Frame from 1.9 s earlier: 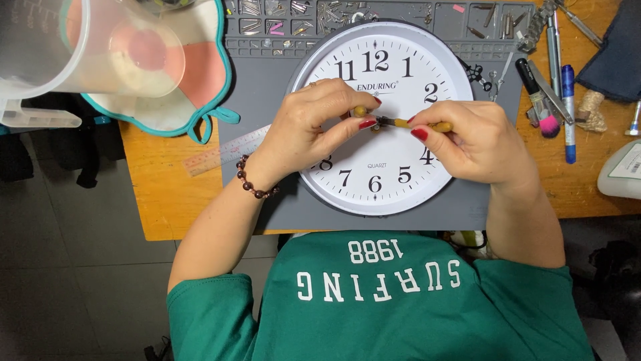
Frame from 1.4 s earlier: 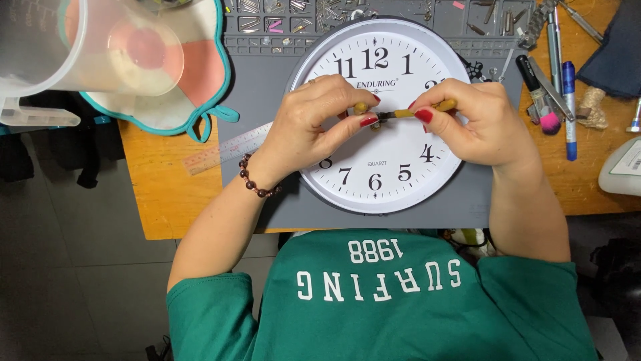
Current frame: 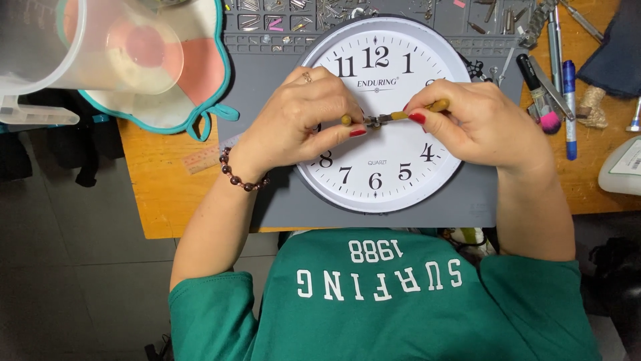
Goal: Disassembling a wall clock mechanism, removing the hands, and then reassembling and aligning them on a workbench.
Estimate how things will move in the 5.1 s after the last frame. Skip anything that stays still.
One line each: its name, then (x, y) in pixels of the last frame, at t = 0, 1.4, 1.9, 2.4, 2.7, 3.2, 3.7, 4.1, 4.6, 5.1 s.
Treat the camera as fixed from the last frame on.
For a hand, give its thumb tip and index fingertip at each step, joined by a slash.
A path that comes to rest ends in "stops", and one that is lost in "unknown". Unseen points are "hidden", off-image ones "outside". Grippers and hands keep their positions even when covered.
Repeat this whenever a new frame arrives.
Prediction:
yellow-handled pliers: (387, 117) (385, 128) (414, 118) (408, 121) (416, 118) (410, 113) (404, 119) (405, 118) (409, 120) (404, 124)
small brass nut: (375, 124) hidden hidden hidden hidden (387, 136) (383, 136) (382, 133) hidden hidden
left hand: (359, 128)/(357, 125) (379, 147)/(386, 91) (387, 133)/(455, 98) (385, 140)/(461, 114) (389, 131)/(465, 95) (371, 128)/(452, 86) (352, 120)/(433, 48) (356, 120)/(440, 74) (369, 142)/(453, 67) (371, 134)/(449, 87)
right hand: (419, 114)/(410, 110) (425, 103)/(429, 58) (438, 95)/(449, 44) (475, 67)/(455, 46) (464, 73)/(449, 50) (467, 84)/(465, 51) (427, 98)/(426, 98) (431, 103)/(428, 104) (432, 112)/(432, 107) (429, 112)/(430, 109)

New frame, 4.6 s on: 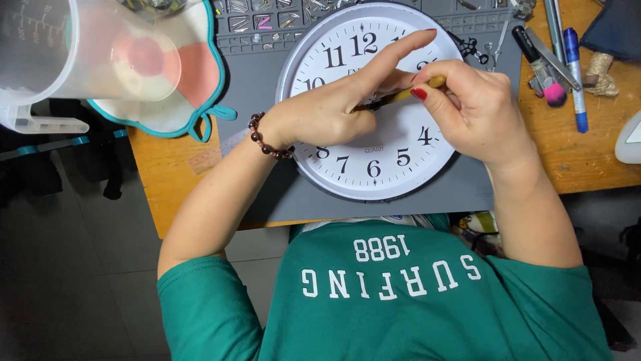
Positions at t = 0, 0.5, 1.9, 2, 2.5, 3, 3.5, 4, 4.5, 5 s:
yellow-handled pliers: (395, 97) (390, 101) (379, 98) (379, 99) (388, 91) (391, 90) (373, 117) (366, 111) (368, 123) (388, 92)
left hand: (357, 123)/(429, 36) (358, 114)/(425, 56) (366, 126)/(382, 58) (365, 126)/(370, 58) (405, 119)/(378, 47) (416, 130)/(397, 48) (375, 139)/(376, 70) (368, 127)/(360, 74) (359, 131)/(369, 119) (374, 131)/(377, 119)
right hand: (419, 87)/(419, 83) (416, 88)/(417, 85) (402, 69)/(396, 66) (393, 69)/(388, 67) (373, 147)/(415, 50) (381, 129)/(398, 58) (374, 159)/(374, 64) (343, 138)/(353, 67) (371, 111)/(342, 112) (350, 142)/(395, 39)

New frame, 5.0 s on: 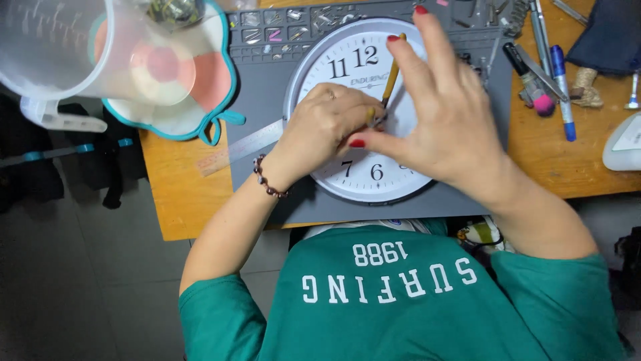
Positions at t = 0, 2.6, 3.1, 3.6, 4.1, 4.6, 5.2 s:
yellow-handled pliers: (387, 92) hidden hidden hidden hidden (550, 24) (550, 24)
left hand: (374, 128)/(377, 119) (379, 114)/(365, 123) (370, 118)/(368, 123) (356, 106)/(356, 116) (366, 120)/(374, 85) (364, 122)/(376, 79) (297, 65)/(296, 34)

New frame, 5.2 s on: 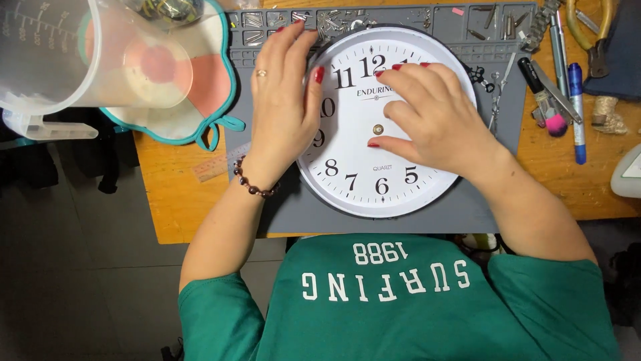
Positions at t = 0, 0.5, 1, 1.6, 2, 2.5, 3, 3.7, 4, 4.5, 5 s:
round white wall clock: (383, 121) (383, 123) (384, 120) (389, 120) (392, 117) stops
left hand: (313, 72)/(313, 36) (301, 79)/(321, 47) (304, 87)/(291, 79) (308, 87)/(306, 61) stops
right hand: (367, 139)/(401, 117) (365, 145)/(376, 112) (362, 144)/(378, 109) (369, 124)/(394, 109) (380, 121)/(390, 122) (402, 112)/(383, 125) (384, 121)/(392, 124) (375, 129)/(400, 122) (383, 118)/(394, 127) (387, 116)/(392, 130) (381, 120)/(395, 127)

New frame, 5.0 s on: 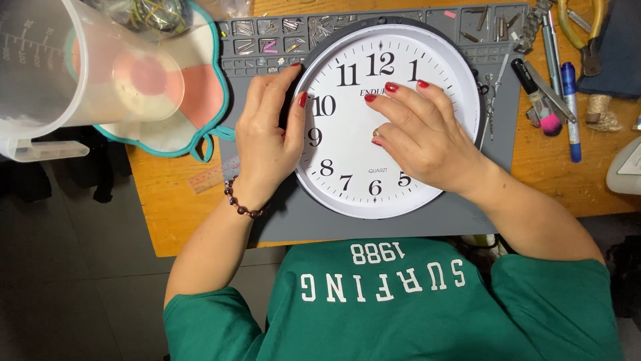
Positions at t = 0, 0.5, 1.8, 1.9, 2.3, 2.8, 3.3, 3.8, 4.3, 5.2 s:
left hand: (297, 96)/(296, 71) (298, 98)/(296, 71) (357, 121)/(365, 111) (371, 129)/(384, 121) (391, 128)/(381, 131) (391, 127)/(390, 124) (386, 131)/(386, 129) (386, 133)/(388, 128) (401, 128)/(382, 129) (388, 124)/(391, 121)
right hand: (376, 128)/(390, 134) (373, 132)/(389, 132) (455, 85)/(451, 64) (453, 82)/(448, 66) (440, 90)/(436, 86) (447, 95)/(447, 87) (447, 85)/(444, 80) (444, 84)/(442, 77) (446, 85)/(443, 75) (547, 20)/(517, 69)

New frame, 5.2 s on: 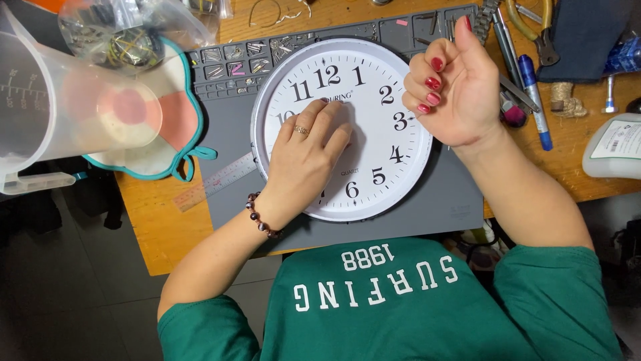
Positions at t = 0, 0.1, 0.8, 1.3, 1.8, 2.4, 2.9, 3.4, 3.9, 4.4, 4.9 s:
left hand: (338, 131)/(341, 129) (331, 134)/(342, 133) (331, 134)/(336, 133) (323, 132)/(338, 126) (326, 130)/(329, 136) (326, 133)/(338, 130) (316, 158)/(321, 124) (323, 225)/(328, 170) (327, 226)/(331, 176) stops
right hand: (462, 23)/(444, 70) (462, 22)/(441, 69) (359, 146)/(350, 118) (361, 142)/(351, 118) (359, 140)/(351, 116) (360, 137)/(353, 114) (352, 143)/(347, 124) (340, 137)/(337, 132) (332, 136)/(336, 129) (328, 129)/(338, 128) (335, 141)/(338, 126)

